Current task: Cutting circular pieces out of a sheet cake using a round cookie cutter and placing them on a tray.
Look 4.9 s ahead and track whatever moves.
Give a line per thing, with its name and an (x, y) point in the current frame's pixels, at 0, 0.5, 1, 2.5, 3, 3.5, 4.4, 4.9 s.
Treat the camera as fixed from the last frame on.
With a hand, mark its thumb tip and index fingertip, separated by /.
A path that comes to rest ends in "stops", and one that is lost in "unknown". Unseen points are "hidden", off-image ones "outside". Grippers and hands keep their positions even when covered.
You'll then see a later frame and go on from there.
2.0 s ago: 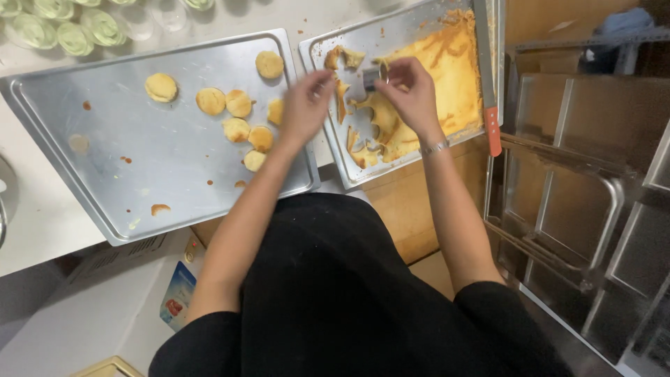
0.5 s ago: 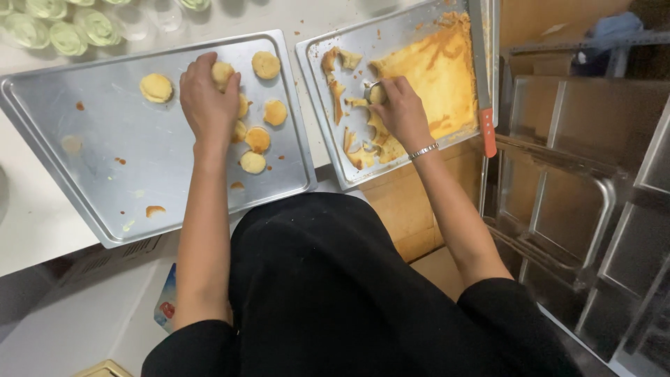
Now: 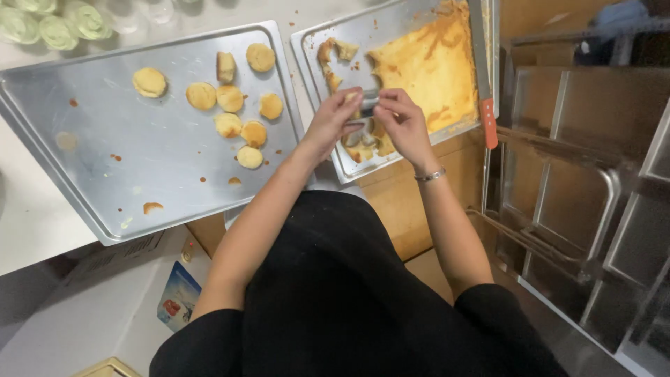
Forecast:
round metal cookie cutter: (368, 102) (385, 113) (379, 110) (387, 131) (385, 124) (404, 122) (385, 141) (385, 146)
round cake piece: hidden (232, 111) (182, 143) (192, 141) stops
round cake piece: hidden hidden hidden hidden hidden (375, 115) (190, 150) (232, 156)
left hand: (352, 96)/(361, 92) (247, 116)/(231, 97) (193, 141)/(174, 135) (287, 152)/(276, 135) (291, 146)/(283, 125) (385, 118)/(380, 106) (203, 149)/(183, 143) (372, 138)/(376, 128)
right hand: (377, 112)/(375, 103) (383, 127)/(390, 99) (376, 123)/(383, 97) (389, 147)/(391, 120) (376, 135)/(392, 115) (412, 127)/(409, 122) (383, 153)/(392, 128) (393, 154)/(386, 150)

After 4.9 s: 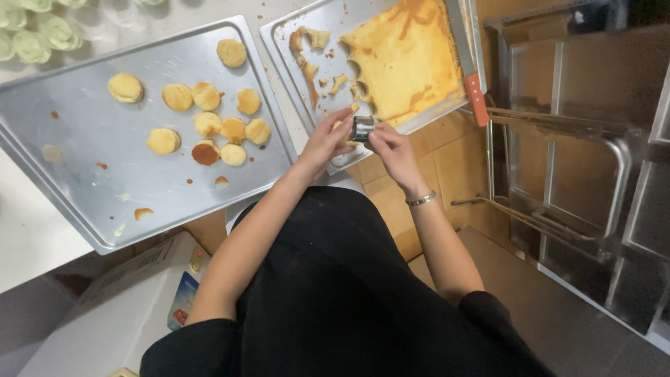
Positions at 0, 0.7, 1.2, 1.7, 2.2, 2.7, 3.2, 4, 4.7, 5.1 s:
round metal cookie cutter: (362, 129) (385, 120) (390, 122) (389, 129) (389, 107) (382, 104) (385, 106) (381, 89) (375, 88) (396, 96)
round cake piece: hidden (168, 146) (190, 142) stops
round cake piece: hidden hidden hidden (378, 121) (358, 101) (256, 127) (156, 150) (142, 178) stops
round cake piece: hidden hidden hidden hidden hidden hidden hidden (255, 127) (161, 170) (177, 168)
left hand: (347, 122)/(351, 112) (186, 144)/(158, 125) (316, 140)/(311, 128) (381, 132)/(373, 113) (347, 100)/(351, 96) (246, 132)/(251, 118) (167, 153)/(145, 145) (272, 131)/(262, 114) (176, 158)/(142, 153) (360, 110)/(359, 96)
right hand: (372, 137)/(364, 134) (388, 134)/(388, 110) (388, 128)/(402, 117) (397, 131)/(386, 127) (387, 124)/(396, 94) (383, 120)/(384, 91) (380, 116)/(392, 103) (382, 107)/(384, 75) (373, 103)/(382, 77) (392, 107)/(408, 88)

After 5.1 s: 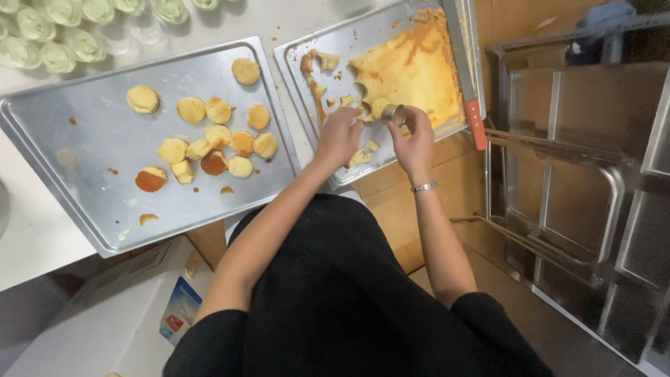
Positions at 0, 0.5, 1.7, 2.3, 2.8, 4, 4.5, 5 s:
round metal cookie cutter: (394, 114) (373, 109) (397, 97) (371, 89) (371, 88) (365, 66) (361, 67) (380, 82)
round cake piece: (380, 107) hidden (323, 127) (177, 133) (183, 133) hidden (181, 132) (181, 132)
round cake piece: hidden hidden hidden hidden hidden (200, 130) (163, 126) (149, 115)
left hand: (359, 126)/(359, 113) (346, 142)/(352, 133) (334, 140)/(323, 116) (192, 142)/(164, 122) (195, 138)/(168, 116) (201, 135)/(190, 116) (172, 132)/(145, 116) (158, 118)/(124, 107)
right hand: (390, 124)/(406, 107) (371, 125)/(376, 97) (395, 112)/(406, 83) (372, 105)/(375, 75) (370, 104)/(374, 76) (366, 84)/(368, 52) (362, 82)/(363, 53) (372, 88)/(389, 72)

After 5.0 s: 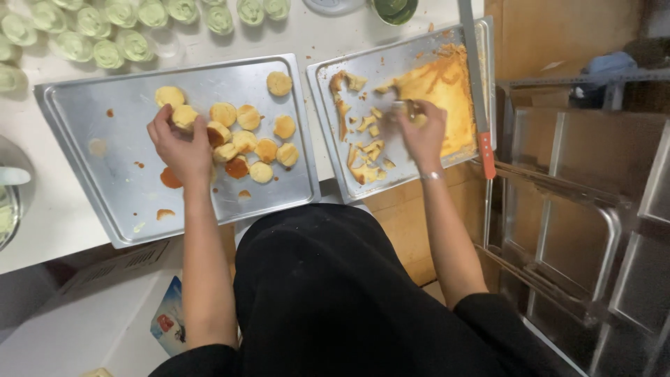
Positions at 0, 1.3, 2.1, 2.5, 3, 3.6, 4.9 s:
round metal cookie cutter: (406, 110) (330, 135) (321, 129) (419, 125) (415, 81) (413, 76) (316, 142)
round cake piece: (184, 116) (203, 122) (206, 89) stops
round cake piece: (418, 119) (340, 118) (237, 135) (241, 115) (238, 136) (237, 137) (224, 133)
left hand: (199, 119)/(171, 106) (197, 134)/(178, 113) (245, 144)/(227, 125) (251, 125)/(233, 102) (255, 139)/(236, 116) (252, 135)/(236, 114) (319, 141)/(319, 128)
right hand: (398, 114)/(415, 102) (357, 123)/(339, 128) (341, 122)/(336, 119) (415, 130)/(433, 116) (406, 95)/(419, 67) (405, 93)/(416, 65) (328, 146)/(328, 135)

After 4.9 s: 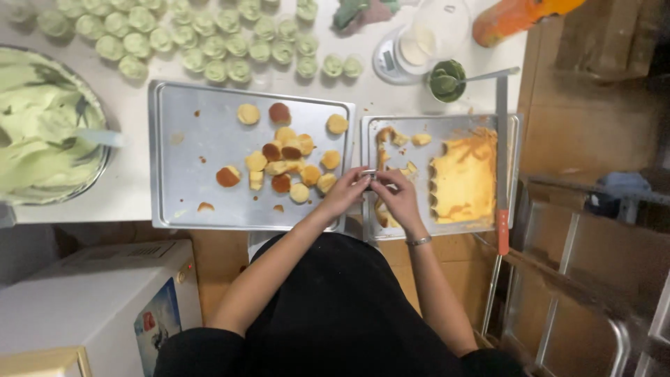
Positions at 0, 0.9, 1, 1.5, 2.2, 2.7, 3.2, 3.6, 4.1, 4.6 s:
round metal cookie cutter: (368, 177) (308, 150) (301, 138) (237, 93) stops
round cake piece: hidden (238, 184) (232, 180) (241, 173) (270, 182) (265, 191) (266, 197) stops
left hand: (367, 179)/(368, 169) (230, 185)/(236, 170) (218, 179)/(233, 170) (230, 173)/(241, 162) (261, 183)/(274, 166) (269, 203)/(269, 182) (272, 206)/(267, 187) (275, 208)/(269, 187) (274, 206)/(269, 188) (270, 204)/(269, 189)
right hand: (375, 185)/(377, 176) (314, 158)/(329, 136) (310, 150)/(323, 126) (303, 173)/(305, 160) (276, 197)/(279, 187) (279, 201)/(277, 196) (282, 201)/(282, 196) (287, 200)/(288, 197) (283, 205)/(282, 200) (282, 202)/(283, 200)

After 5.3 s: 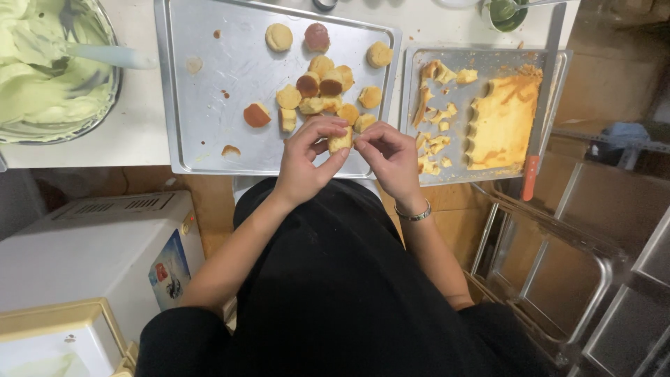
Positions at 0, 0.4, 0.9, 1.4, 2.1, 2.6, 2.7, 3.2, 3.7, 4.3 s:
right hand: (359, 145)/(359, 144) (357, 146)/(358, 142) (360, 141)/(360, 140) (354, 140)/(356, 137) (347, 145)/(350, 140) (354, 138)/(354, 138) (357, 135)/(357, 134) (345, 139)/(349, 127) (355, 128)/(358, 126) (348, 136)/(349, 127)

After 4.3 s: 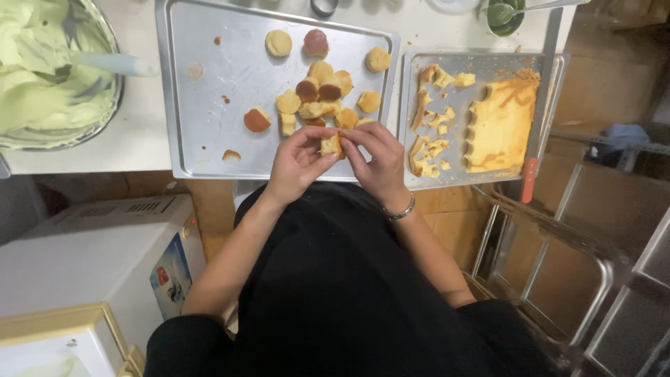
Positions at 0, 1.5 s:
round cake piece: (332, 145) (257, 166)
left hand: (333, 156)/(333, 134) (243, 167)/(242, 155)
right hand: (344, 140)/(345, 131) (268, 132)/(272, 133)

